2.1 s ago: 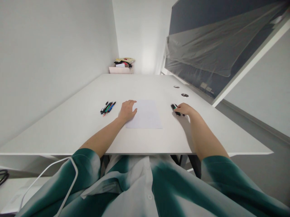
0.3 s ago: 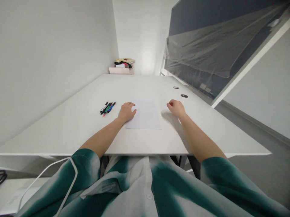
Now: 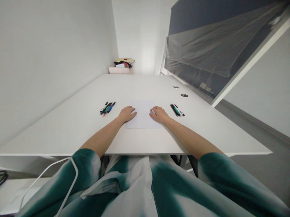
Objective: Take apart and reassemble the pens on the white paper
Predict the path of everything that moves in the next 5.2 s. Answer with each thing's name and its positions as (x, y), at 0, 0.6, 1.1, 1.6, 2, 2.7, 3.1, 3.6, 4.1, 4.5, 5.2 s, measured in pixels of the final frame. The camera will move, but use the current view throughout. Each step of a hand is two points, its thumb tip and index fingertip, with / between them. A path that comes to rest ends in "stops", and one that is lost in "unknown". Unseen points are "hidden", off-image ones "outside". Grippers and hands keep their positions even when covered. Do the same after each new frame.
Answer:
green and black pen: (108, 108) (108, 108) (108, 108) (110, 106) (112, 104) (141, 109) (144, 108) stops
left hand: (136, 113)/(135, 109) (136, 113)/(135, 110) (133, 110)/(132, 108) (113, 105)/(111, 105) (112, 106)/(112, 103) (140, 107)/(135, 104) (137, 108)/(137, 107) (136, 110)/(135, 108) stops

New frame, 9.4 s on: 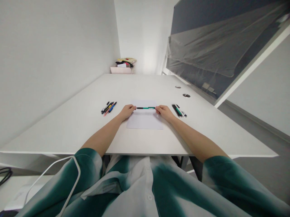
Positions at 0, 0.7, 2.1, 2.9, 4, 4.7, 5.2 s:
left hand: (136, 107)/(135, 111) (136, 106)/(135, 111) (136, 106)/(135, 111) (137, 109)/(136, 108) (143, 108)/(141, 113) (141, 109)/(141, 111) (141, 111)/(143, 110)
right hand: (154, 107)/(156, 111) (154, 106)/(156, 112) (155, 106)/(156, 112) (154, 109)/(155, 109) (150, 110)/(152, 116) (150, 112)/(150, 114) (152, 113)/(150, 111)

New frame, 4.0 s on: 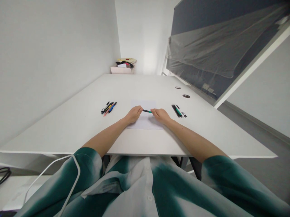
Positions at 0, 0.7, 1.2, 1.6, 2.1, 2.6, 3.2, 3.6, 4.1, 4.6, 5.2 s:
thin ink refill: hidden hidden hidden hidden hidden hidden (142, 108) (139, 106) (143, 109) (146, 111) (149, 113)
left hand: (143, 108)/(141, 113) (141, 109)/(141, 111) (142, 111)/(143, 110) (142, 110)/(141, 114) (143, 111)/(143, 113) (143, 112)/(144, 110) (137, 108)/(137, 109) (135, 107)/(135, 108) (138, 109)/(138, 110) (140, 110)/(140, 111) (144, 114)/(145, 114)
right hand: (151, 110)/(152, 116) (150, 112)/(150, 114) (152, 113)/(151, 111) (151, 113)/(149, 112) (152, 114)/(150, 112) (150, 113)/(148, 112) (155, 111)/(151, 110) (154, 111)/(151, 111) (154, 111)/(150, 109) (151, 113)/(149, 113) (147, 115)/(147, 113)

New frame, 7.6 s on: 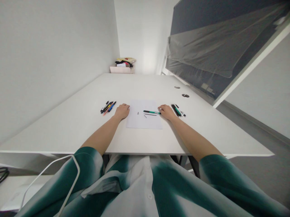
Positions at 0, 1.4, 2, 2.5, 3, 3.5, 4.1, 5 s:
left hand: (128, 108)/(130, 107) (128, 108)/(130, 107) (143, 116)/(146, 114) (143, 116)/(144, 117) (142, 115)/(143, 116) (142, 115)/(143, 116) (145, 115)/(146, 115) (140, 113)/(141, 113)
right hand: (161, 110)/(157, 109) (160, 109)/(158, 108) (151, 113)/(149, 113) (149, 115)/(149, 115) (149, 115)/(148, 116) (149, 115)/(148, 116) (147, 115)/(145, 114) (149, 115)/(148, 116)

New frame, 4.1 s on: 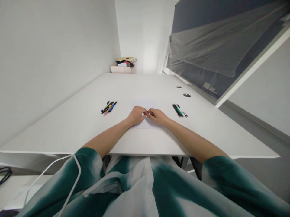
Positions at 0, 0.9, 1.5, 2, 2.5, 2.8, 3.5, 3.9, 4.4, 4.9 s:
thin ink refill: (150, 115) (151, 114) (150, 114) (150, 114) (150, 115) (149, 114) (144, 112) (143, 112) stops
left hand: (146, 115)/(147, 115) (141, 114)/(142, 113) (144, 115)/(145, 114) (144, 115)/(146, 114) (146, 116)/(148, 115) (145, 115)/(149, 115) (139, 112)/(141, 112) (138, 112)/(139, 112) stops
right hand: (148, 116)/(146, 114) (151, 116)/(149, 116) (150, 115)/(148, 116) (151, 116)/(149, 116) (150, 117)/(149, 116) (152, 117)/(148, 115) (156, 110)/(153, 109) (152, 113)/(150, 112) (155, 111)/(153, 111) (154, 112)/(152, 112)

